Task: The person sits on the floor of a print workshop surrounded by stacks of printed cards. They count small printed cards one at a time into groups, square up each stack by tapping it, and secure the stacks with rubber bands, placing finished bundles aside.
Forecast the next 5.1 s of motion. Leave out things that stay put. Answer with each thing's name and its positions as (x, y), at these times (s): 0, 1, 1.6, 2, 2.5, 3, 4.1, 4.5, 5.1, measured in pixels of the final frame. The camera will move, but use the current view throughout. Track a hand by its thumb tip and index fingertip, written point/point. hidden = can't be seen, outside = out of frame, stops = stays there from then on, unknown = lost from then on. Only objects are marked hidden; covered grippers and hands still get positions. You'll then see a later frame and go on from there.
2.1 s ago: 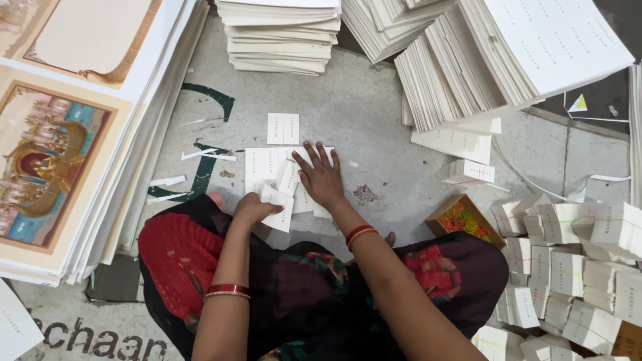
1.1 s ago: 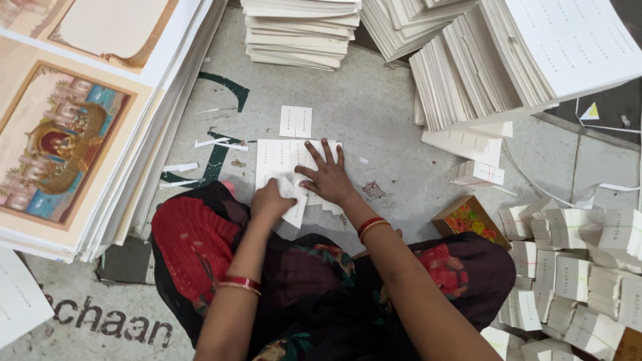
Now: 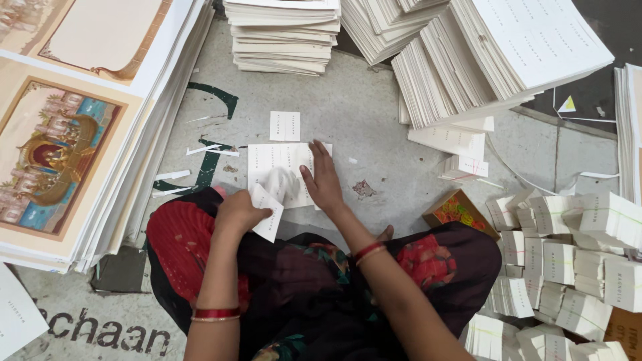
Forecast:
stack of small white printed cards: (266, 212) (270, 221) (271, 230) (283, 240) (298, 209) (299, 215) (299, 228) (302, 226) (307, 226)
left hand: (270, 214)/(251, 206) (271, 240)/(259, 212) (273, 241)/(266, 217) (281, 253)/(273, 230) (295, 210)/(282, 198) (287, 211)/(288, 198) (273, 208)/(292, 214) (277, 204)/(293, 212) (281, 203)/(300, 209)
right hand: (300, 167)/(310, 145) (303, 172)/(282, 177) (280, 213)/(280, 199) (311, 190)/(303, 189) (321, 205)/(319, 192) (312, 212)/(320, 191) (303, 226)/(312, 212) (307, 221)/(313, 210) (336, 211)/(312, 208)

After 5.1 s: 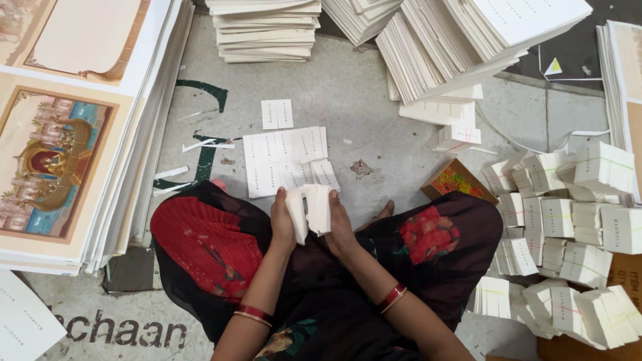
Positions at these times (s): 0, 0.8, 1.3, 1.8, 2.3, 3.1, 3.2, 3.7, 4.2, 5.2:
stack of small white printed cards: (309, 211) (311, 213) (315, 203) (369, 128) (356, 135) (337, 140) (315, 151) (212, 146) (237, 140) (274, 171)
white two-label printed card: (277, 113) (277, 113) (277, 113) (277, 113) (277, 113) (277, 113) (277, 113) (277, 113) (284, 113) (322, 125)
left hand: (281, 191)/(301, 195) (284, 181)/(304, 186) (293, 183)/(314, 181) (355, 105)/(369, 100) (348, 115)/(350, 111) (344, 156)/(329, 128) (323, 165)/(310, 140) (192, 148)/(209, 131) (220, 139)/(236, 128) (266, 172)/(279, 154)
right hand: (336, 192)/(312, 193) (316, 207)/(319, 194) (316, 218)/(331, 181) (352, 146)/(376, 106) (342, 155)/(363, 113) (331, 166)/(347, 120) (313, 179)/(329, 126) (271, 110)/(293, 110) (276, 119)/(305, 102) (329, 129)/(328, 123)

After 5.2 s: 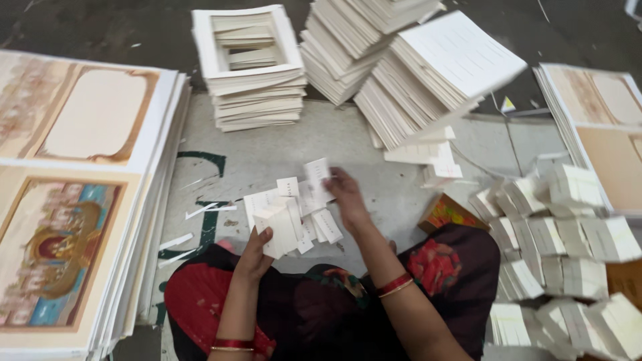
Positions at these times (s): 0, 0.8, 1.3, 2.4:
stack of small white printed cards: (277, 227) (289, 230) (290, 234) (335, 290)
white two-label printed card: (319, 178) (311, 220) (308, 234) hidden
left hand: (270, 229)/(279, 209) (281, 223)/(285, 213) (296, 228)/(282, 217) (350, 310)/(334, 272)
right hand: (325, 181)/(322, 175) (319, 217)/(316, 213) (306, 236)/(309, 222) (355, 279)/(344, 256)

